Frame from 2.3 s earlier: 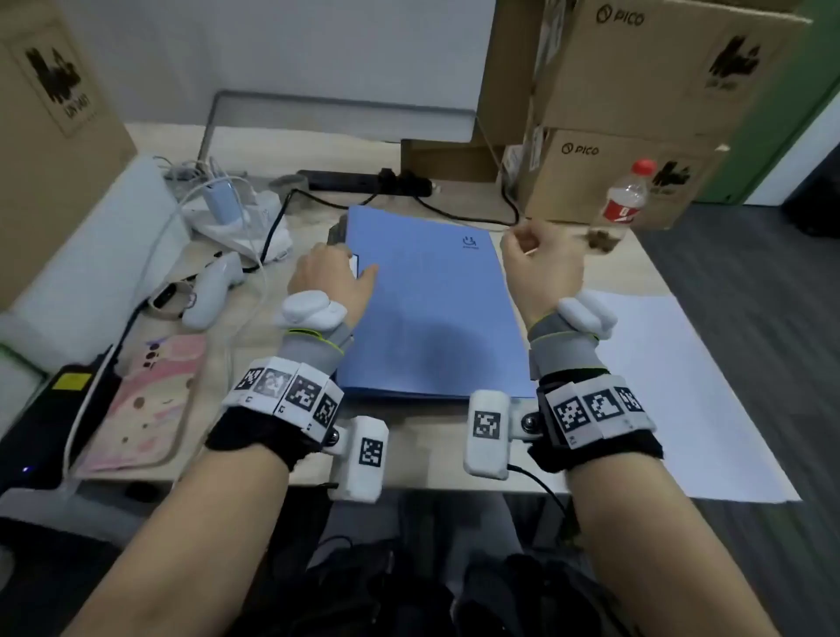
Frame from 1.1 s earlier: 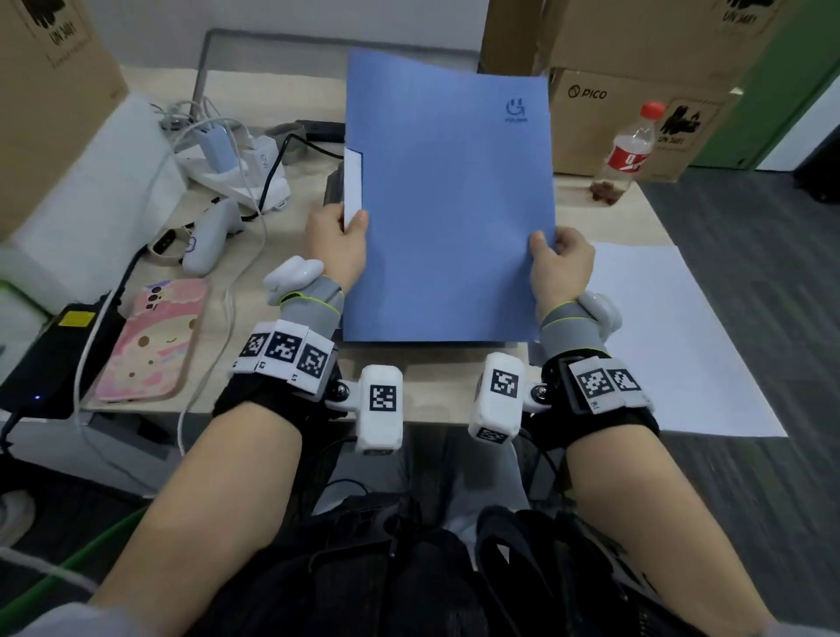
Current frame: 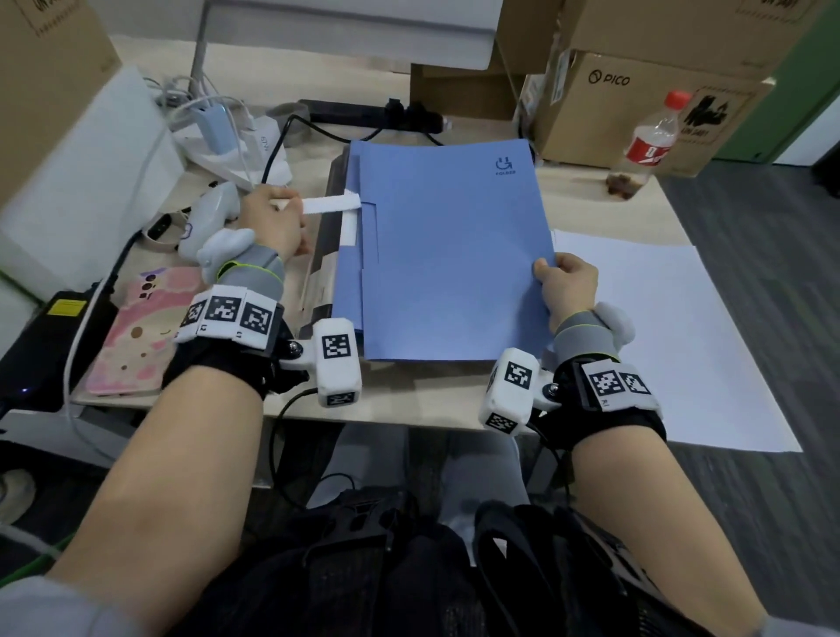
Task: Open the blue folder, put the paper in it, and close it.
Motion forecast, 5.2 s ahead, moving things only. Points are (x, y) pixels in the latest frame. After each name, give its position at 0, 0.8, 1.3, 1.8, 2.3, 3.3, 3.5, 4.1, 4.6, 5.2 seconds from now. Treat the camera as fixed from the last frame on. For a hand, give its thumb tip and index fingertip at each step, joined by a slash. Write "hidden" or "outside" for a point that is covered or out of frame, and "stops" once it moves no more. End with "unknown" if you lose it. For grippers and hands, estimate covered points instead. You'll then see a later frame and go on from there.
blue folder with white clip: (454, 250) (454, 250) (462, 233) (386, 212) (382, 218) (380, 218) (380, 217) (396, 209) (384, 215) (384, 215)
left hand: (292, 201)/(297, 195) (452, 278)/(429, 236) (497, 283)/(490, 169) (299, 171)/(267, 142) (262, 261)/(229, 195) (352, 257)/(353, 225) (353, 247)/(351, 217) (411, 241)/(415, 215) (612, 304)/(625, 287) (669, 344)/(658, 343)
right hand: (534, 265)/(529, 262) (547, 228)/(534, 252) (501, 196)/(484, 186) (373, 258)/(370, 213) (353, 280)/(356, 235) (364, 243)/(373, 214) (384, 230)/(381, 215) (545, 280)/(532, 265) (710, 344)/(739, 333) (730, 359)/(728, 342)

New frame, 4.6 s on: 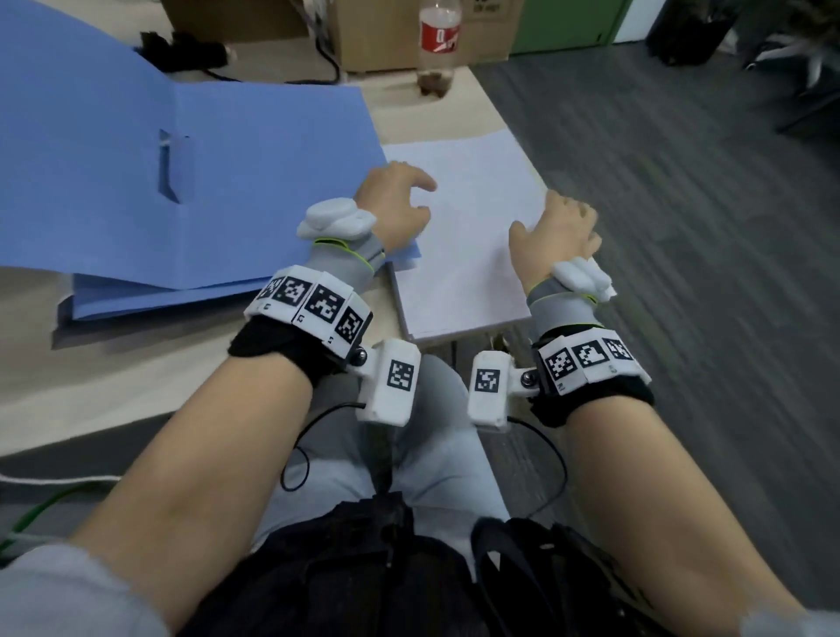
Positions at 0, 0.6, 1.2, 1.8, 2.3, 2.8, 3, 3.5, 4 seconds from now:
blue folder with white clip: (177, 177) (177, 177) (177, 177) (177, 177) (177, 177) (177, 177) (177, 177) (161, 161) (187, 182)
white paper sheets: (466, 234) (473, 221) (479, 207) (489, 203) (504, 143) (396, 32) (352, 50) (292, 93) (280, 150)
left hand: (418, 205)/(431, 184) (487, 231)/(484, 233) (518, 209)/(515, 213) (511, 219)/(515, 225) (525, 144)/(522, 142) (266, 45)/(286, 50) (226, 113)/(241, 141) (124, 134)/(134, 103) (137, 188)/(171, 173)
right hand: (522, 219)/(546, 201) (541, 228)/(541, 213) (520, 224)/(518, 212) (512, 226)/(537, 199) (571, 196)/(571, 170) (460, 113)/(464, 89) (390, 168)/(403, 166) (347, 160)/(362, 149) (321, 186)/(358, 178)

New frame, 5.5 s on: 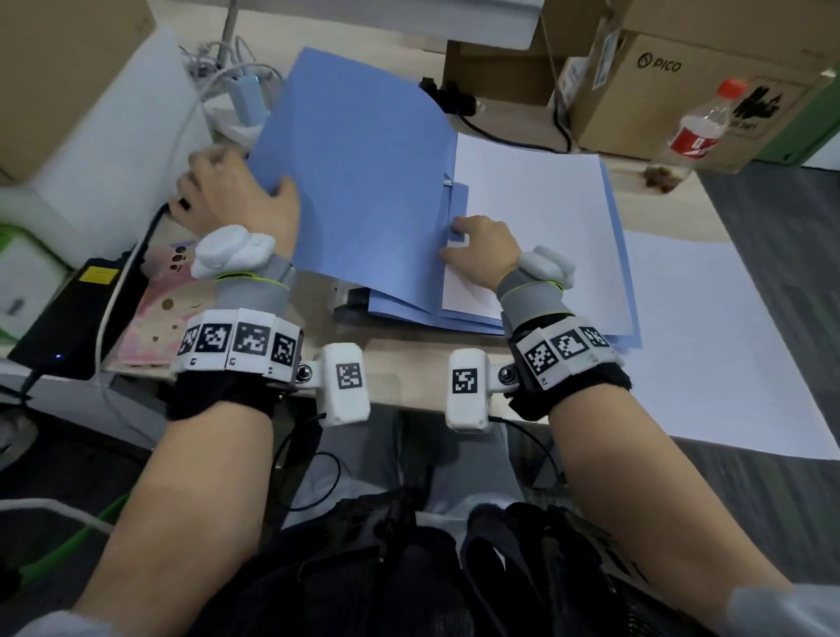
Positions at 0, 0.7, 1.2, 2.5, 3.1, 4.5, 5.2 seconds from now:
blue folder with white clip: (440, 210) (447, 201) (542, 192) (550, 234) (552, 243) (553, 225) (529, 247)
blue folder with white clip: (413, 315) (413, 315) (413, 315) (413, 315) (413, 315) (413, 315) (436, 215)
white paper sheets: (532, 230) (539, 233) (526, 277) hidden hidden hidden hidden
left hand: (269, 186)/(247, 161) (379, 91)/(396, 9) (625, 208)/(598, 135) (453, 225)/(454, 230) (432, 154)/(436, 154) (434, 179)/(444, 183) (386, 213)/(386, 221)
right hand: (446, 249)/(447, 244) (449, 245)/(454, 237) (546, 224)/(537, 217) (605, 287)/(612, 278) (593, 250)/(605, 236) (584, 247)/(594, 231) (568, 242)/(582, 233)

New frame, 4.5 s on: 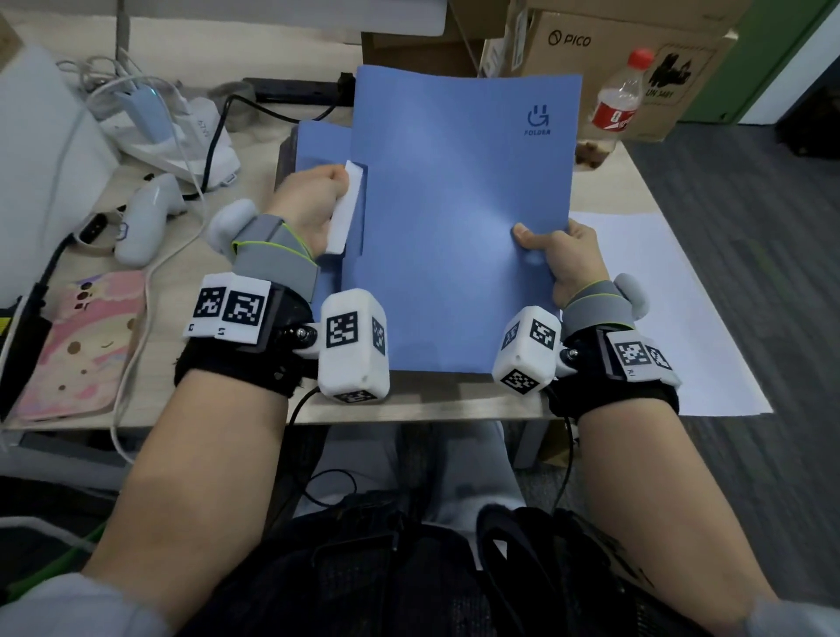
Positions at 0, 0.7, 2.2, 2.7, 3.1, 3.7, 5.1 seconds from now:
blue folder with white clip: (459, 221) (440, 245) (402, 239) (334, 337) stops
blue folder with white clip: (325, 151) (324, 229) (304, 60) (382, 124) (420, 210) (422, 222) (442, 247)
left hand: (345, 182)/(354, 186) (302, 223)/(305, 230) outside/(211, 29) (299, 113)/(301, 112) (339, 202)/(342, 215) (322, 206)/(332, 208) (430, 266)/(394, 228)
right hand: (508, 235)/(516, 218) (493, 231)/(507, 220) (458, 219)/(476, 214) (486, 142)/(492, 169) (500, 227)/(511, 237) (503, 248)/(508, 252) (512, 264)/(526, 229)

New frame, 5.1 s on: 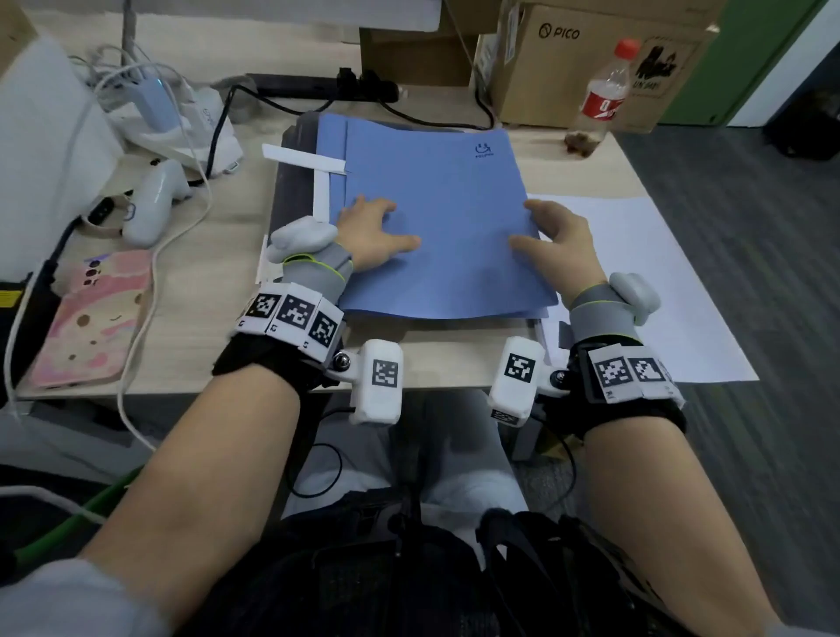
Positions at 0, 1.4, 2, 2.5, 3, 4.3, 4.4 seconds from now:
blue folder with white clip: (440, 223) (350, 197) (349, 189) (353, 202) (351, 202) (334, 197) (334, 197)
left hand: (428, 240)/(393, 208) (192, 224)/(41, 199) (298, 225)/(289, 208) (344, 234)/(326, 203) (344, 233)/(329, 203) (609, 292)/(613, 272) (624, 305)/(625, 300)
right hand: (507, 238)/(520, 207) (306, 247)/(302, 205) (343, 245)/(344, 200) (350, 207)/(350, 184) (341, 208)/(345, 167) (665, 307)/(703, 298) (659, 307)/(695, 309)

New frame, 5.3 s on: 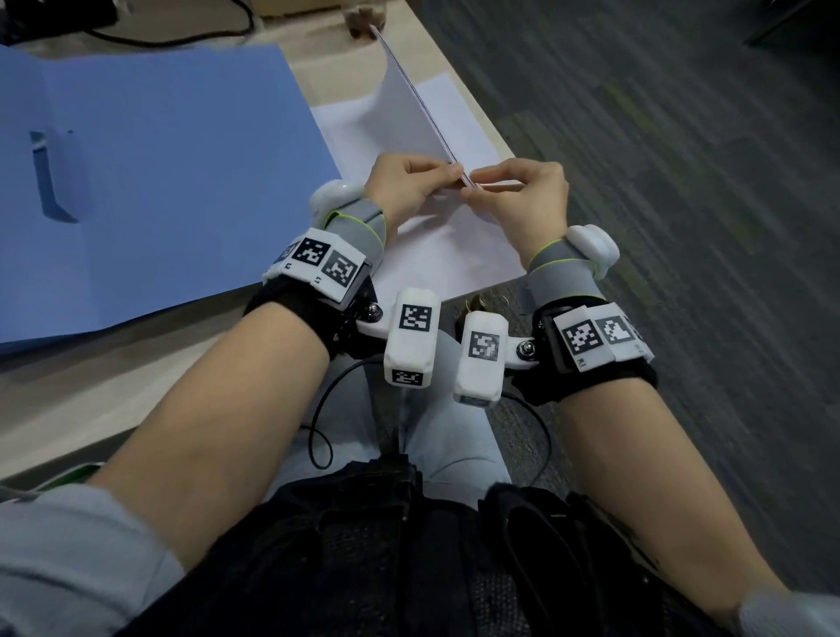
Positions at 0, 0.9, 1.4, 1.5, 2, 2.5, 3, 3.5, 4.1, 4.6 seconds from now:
blue folder with white clip: (105, 187) (105, 187) (105, 187) (105, 187) (105, 187) (94, 170) (116, 180) (139, 185) (148, 185) (149, 172)
white paper sheets: (420, 171) (431, 126) outside outside (218, 49) (191, 127) (197, 136) (206, 163) (194, 168) (199, 167)
left hand: (463, 176)/(465, 186) (488, 117)/(487, 126) (197, 6)/outside (107, 7)/outside (58, 123)/(92, 115) (8, 199)/(44, 165) (28, 219)/(74, 183) (69, 226)/(117, 205) (49, 231)/(95, 209) outside
right hand: (458, 192)/(468, 180) (517, 159)/(522, 141) (451, 49)/(444, 21) (382, 57)/(381, 39) (279, 148)/(299, 143) (262, 172)/(285, 159) (253, 189)/(284, 169) (247, 204)/(284, 162) (162, 235)/(94, 215) (125, 241)/(99, 212)

